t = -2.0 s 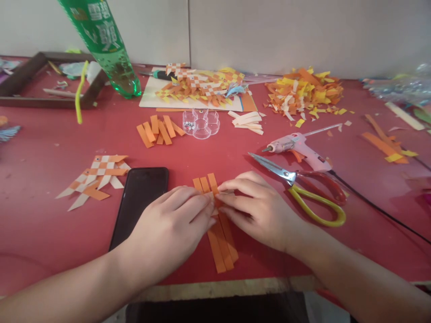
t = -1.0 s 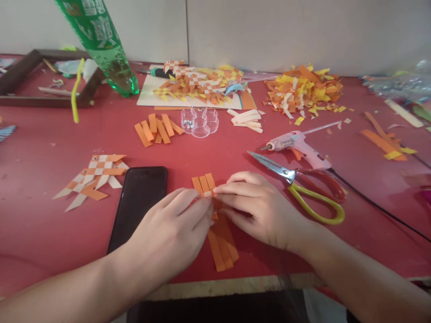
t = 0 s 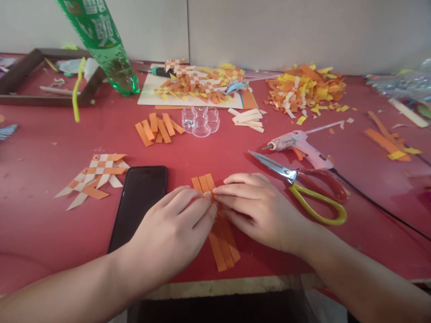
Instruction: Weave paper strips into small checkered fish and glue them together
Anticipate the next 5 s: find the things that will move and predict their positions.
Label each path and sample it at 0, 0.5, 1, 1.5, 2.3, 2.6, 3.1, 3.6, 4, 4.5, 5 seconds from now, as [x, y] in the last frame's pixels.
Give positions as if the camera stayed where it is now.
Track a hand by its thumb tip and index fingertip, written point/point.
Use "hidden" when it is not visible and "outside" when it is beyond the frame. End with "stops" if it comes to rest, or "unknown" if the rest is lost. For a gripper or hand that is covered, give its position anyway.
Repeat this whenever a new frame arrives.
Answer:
pink hot glue gun: [298, 143] [298, 143] [298, 143] [298, 143] [298, 143] [298, 143] [298, 143] [298, 143] [298, 143] [301, 137] [297, 182]
left hand: [209, 214]/[214, 210] [203, 210]/[209, 208] [200, 212]/[207, 210] [204, 213]/[209, 213] [197, 227]/[218, 215] [205, 233]/[217, 216] [208, 231]/[217, 218] [211, 243]/[216, 218] [211, 245]/[218, 216] [212, 243]/[217, 213] [212, 241]/[218, 213]
right hand: [225, 208]/[213, 200] [227, 207]/[214, 202] [226, 198]/[215, 202] [232, 207]/[224, 187] [230, 207]/[223, 187] [232, 202]/[224, 188] [226, 201]/[222, 190] [225, 197]/[220, 190] [311, 153]/[308, 150] [316, 150]/[313, 147] [302, 191]/[299, 193]

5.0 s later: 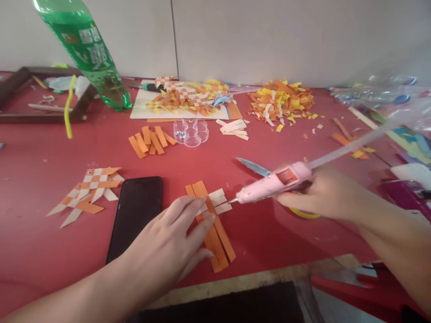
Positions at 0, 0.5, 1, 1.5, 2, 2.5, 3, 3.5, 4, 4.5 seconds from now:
pink hot glue gun: [277, 183] [249, 192] [246, 191] [245, 189] [245, 189] [244, 191] [243, 188] [239, 192] [279, 143] [274, 146]
right hand: [282, 191]/[280, 193] [253, 195]/[260, 199] [254, 191]/[268, 195] [256, 189]/[265, 195] [258, 189]/[266, 195] [257, 191]/[269, 197] [254, 189]/[265, 196] [250, 191]/[261, 198] [286, 149]/[289, 149] [233, 193]/[219, 188]

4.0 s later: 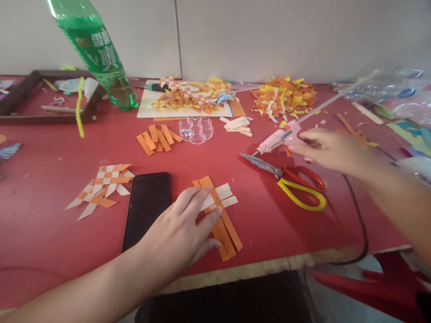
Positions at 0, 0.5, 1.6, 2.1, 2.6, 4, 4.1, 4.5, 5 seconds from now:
left hand: [215, 238]/[217, 209] [213, 235]/[217, 208] [214, 237]/[212, 220] [216, 241]/[218, 211] [214, 236]/[216, 214] [205, 200]/[213, 207] [207, 202]/[215, 202] [207, 211]/[214, 206] [211, 216]/[214, 210]
right hand: [289, 144]/[293, 144] [240, 186]/[227, 181] [223, 206]/[214, 195] [231, 197]/[228, 187] [229, 187]/[217, 186] [225, 203]/[218, 187] stops

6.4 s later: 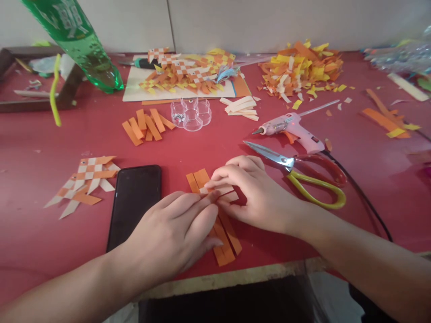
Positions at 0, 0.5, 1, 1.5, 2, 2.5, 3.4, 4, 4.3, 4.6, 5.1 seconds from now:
orange and cream paper strip weave: [215, 206] [215, 206] [216, 209] [210, 177] [204, 207] [203, 199] [212, 204] [210, 218] [206, 219] [206, 212] [205, 187]
left hand: [219, 233]/[213, 213] [215, 238]/[209, 214] [192, 219]/[215, 196] [202, 200]/[195, 175] [201, 197]/[194, 172] [201, 192]/[200, 168] [207, 202]/[209, 192] [202, 201]/[206, 204] [203, 198]/[202, 205] [199, 192]/[192, 197] [187, 178]/[177, 187]
right hand: [220, 198]/[215, 183] [224, 200]/[212, 187] [235, 197]/[215, 182] [222, 187]/[228, 183] [232, 191]/[233, 167] [222, 188]/[224, 186] [223, 196]/[215, 197] [221, 205]/[216, 193] [226, 202]/[219, 184] [229, 193]/[232, 162] [222, 199]/[219, 199]

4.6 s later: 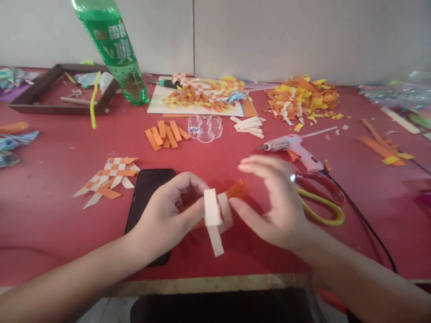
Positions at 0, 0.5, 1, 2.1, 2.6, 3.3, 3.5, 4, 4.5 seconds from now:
orange and cream paper strip weave: [217, 213] [217, 190] [235, 217] [234, 289] [232, 242] [217, 201] [222, 209] [224, 195] [230, 209]
left hand: [212, 194]/[205, 198] [204, 181]/[195, 188] [219, 235]/[208, 241] [215, 277]/[209, 274] [223, 230]/[213, 236] [207, 185]/[200, 185] [213, 191]/[204, 187] [190, 170]/[188, 161] [178, 164]/[189, 158]
right hand: [237, 198]/[242, 170] [232, 202]/[228, 202] [246, 190]/[242, 179] [245, 199]/[240, 197] [273, 154]/[271, 170] [265, 161]/[239, 157] [240, 177]/[243, 152] [245, 172]/[252, 136] [247, 174]/[230, 157]

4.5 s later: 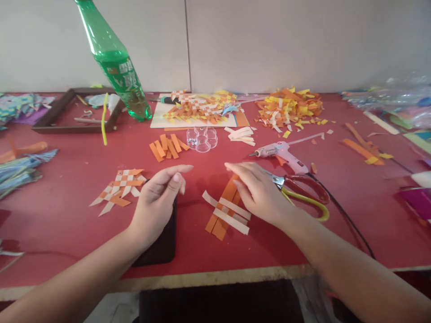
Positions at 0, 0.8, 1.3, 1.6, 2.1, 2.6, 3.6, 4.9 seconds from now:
orange and cream paper strip weave: [226, 211] [229, 205] [229, 207] [229, 208] [230, 210] [229, 209] [228, 207] [222, 201]
left hand: [180, 174]/[189, 169] [225, 235]/[228, 219] [227, 254]/[223, 217] [225, 254]/[225, 213] [228, 250]/[221, 218] [227, 249]/[220, 219] [223, 244]/[222, 215] [224, 237]/[218, 207]
right hand: [240, 180]/[224, 166] [226, 208]/[223, 208] [226, 190]/[220, 187] [224, 190]/[217, 176] [226, 193]/[218, 191] [227, 198]/[219, 179] [230, 204]/[217, 187] [230, 208]/[214, 184]

